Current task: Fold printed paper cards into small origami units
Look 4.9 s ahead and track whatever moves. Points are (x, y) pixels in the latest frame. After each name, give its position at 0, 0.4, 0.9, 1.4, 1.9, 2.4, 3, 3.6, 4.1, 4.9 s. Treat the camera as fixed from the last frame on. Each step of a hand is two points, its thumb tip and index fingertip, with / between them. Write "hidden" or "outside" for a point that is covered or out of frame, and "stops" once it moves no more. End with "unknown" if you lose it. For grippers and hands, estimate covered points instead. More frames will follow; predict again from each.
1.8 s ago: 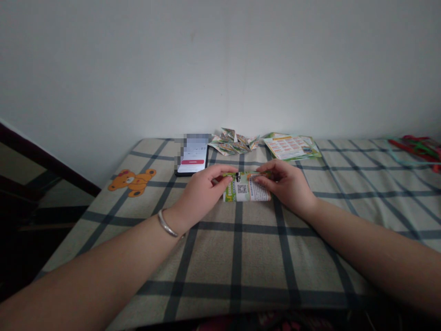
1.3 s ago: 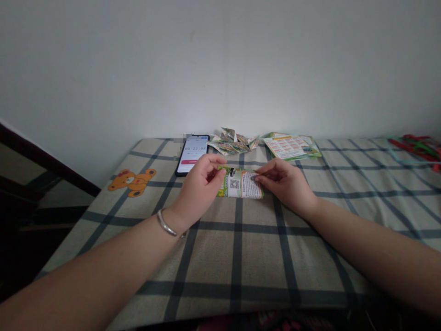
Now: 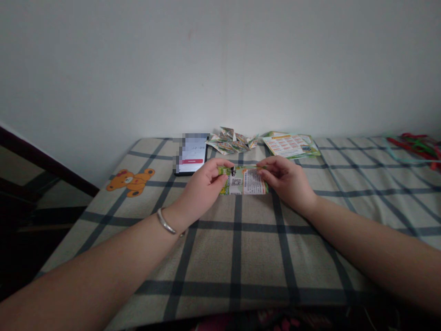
green and white printed paper card: (243, 181) (241, 181) (240, 179) (243, 183) (243, 184) (241, 183) (243, 189) stops
left hand: (228, 177)/(233, 167) (224, 173)/(229, 165) (222, 172)/(227, 164) (227, 174)/(232, 167) (226, 173)/(232, 167) (224, 171)/(230, 167) (227, 178)/(235, 175) (229, 181)/(233, 181) (227, 178)/(226, 180) (222, 192)/(234, 190)
right hand: (255, 175)/(256, 168) (253, 177)/(261, 171) (254, 176)/(262, 172) (257, 173)/(266, 171) (254, 177)/(258, 170) (252, 183)/(258, 169) (252, 180)/(259, 179) (254, 182)/(255, 182) stops

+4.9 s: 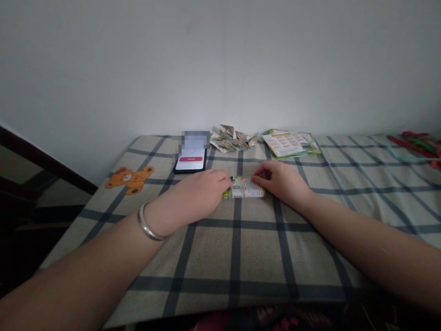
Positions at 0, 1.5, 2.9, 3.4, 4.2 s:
left hand: (222, 190)/(233, 188) (217, 206)/(235, 202) (221, 202)/(239, 206) (222, 200)/(231, 208) (217, 198)/(221, 211)
right hand: (253, 179)/(257, 180) (247, 205)/(241, 205) (252, 208)/(249, 209) (260, 207)/(257, 212) (274, 204)/(268, 211)

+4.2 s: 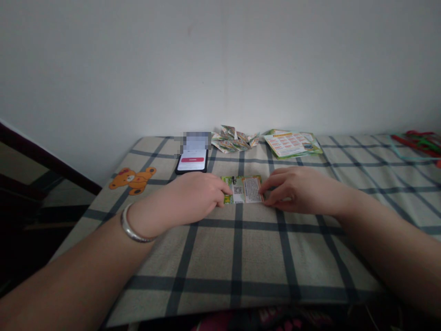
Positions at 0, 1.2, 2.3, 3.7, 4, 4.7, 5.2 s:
left hand: (218, 198)/(221, 211) (232, 203)/(230, 200) (227, 195)/(228, 194) (229, 209)/(243, 210) (227, 201)/(243, 204) (224, 197)/(236, 198) (221, 194)/(235, 195)
right hand: (275, 205)/(269, 211) (263, 202)/(259, 198) (263, 195)/(258, 196) (264, 201)/(257, 203) (260, 198)/(256, 200) (255, 193)/(250, 192) (257, 199)/(250, 191)

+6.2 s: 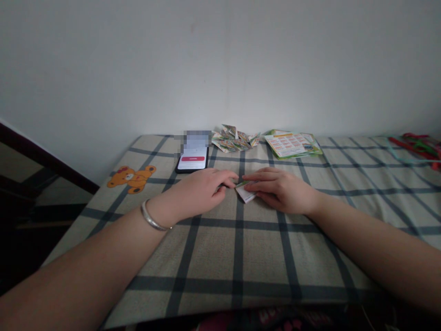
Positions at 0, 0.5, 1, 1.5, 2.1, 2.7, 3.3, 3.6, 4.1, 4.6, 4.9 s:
left hand: (223, 189)/(239, 180) (227, 191)/(239, 192) (233, 193)/(239, 188) (231, 190)/(237, 183) (231, 190)/(237, 182) (232, 177)/(238, 171) (236, 186)/(239, 181) (236, 183)/(243, 180) (242, 184)/(245, 178) (241, 185)/(241, 182) (240, 183)/(243, 179)
right hand: (258, 195)/(243, 192) (256, 193)/(244, 190) (254, 194)/(245, 186) (258, 199)/(259, 197) (261, 201)/(257, 200) (263, 200)/(264, 202) (256, 195)/(254, 193) (256, 184)/(259, 185) (256, 182)/(261, 182) (255, 183)/(262, 182) (254, 182)/(260, 177)

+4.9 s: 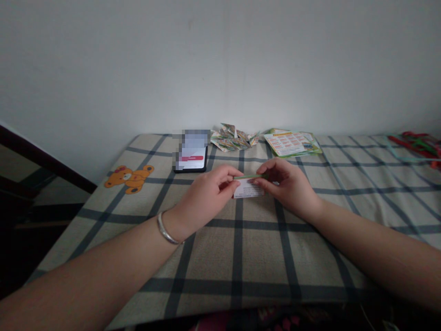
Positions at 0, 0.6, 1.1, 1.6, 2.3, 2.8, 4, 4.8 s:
green and white printed paper card: (247, 188) (247, 184) (246, 186) (246, 191) (244, 194) (245, 194) (242, 196) (241, 195)
left hand: (239, 183)/(242, 179) (236, 179)/(240, 174) (235, 178)/(240, 174) (234, 182)/(235, 184) (234, 185)/(231, 187) (236, 188)/(238, 191) (231, 196)/(231, 196) (231, 199)/(230, 200)
right hand: (253, 182)/(260, 176) (253, 182)/(255, 173) (254, 183)/(261, 177) (251, 185)/(255, 184) (251, 187)/(253, 187) (251, 186)/(253, 186) (247, 209)/(234, 204) (244, 211)/(232, 207)

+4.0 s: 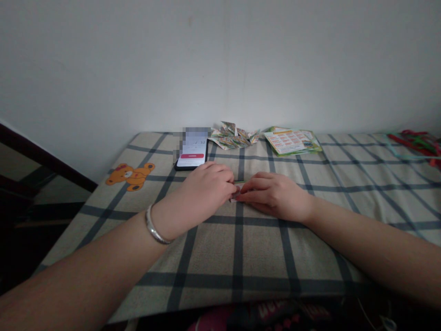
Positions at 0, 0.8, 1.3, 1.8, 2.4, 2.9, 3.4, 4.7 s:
green and white printed paper card: (243, 192) (241, 192) (242, 192) (242, 191) (243, 192) (243, 191) (243, 191) (246, 183)
left hand: (232, 192)/(232, 193) (232, 195)/(231, 196) (233, 197)/(233, 194) (233, 196)/(232, 195) (236, 200)/(234, 195) (235, 201)/(236, 194) (233, 200)/(238, 189) (232, 185)/(242, 185)
right hand: (247, 204)/(235, 200) (245, 207)/(232, 203) (247, 209)/(235, 203) (247, 206)/(236, 203) (254, 204)/(249, 205) (269, 200)/(259, 206) (265, 195)/(258, 199) (261, 182)/(256, 181)

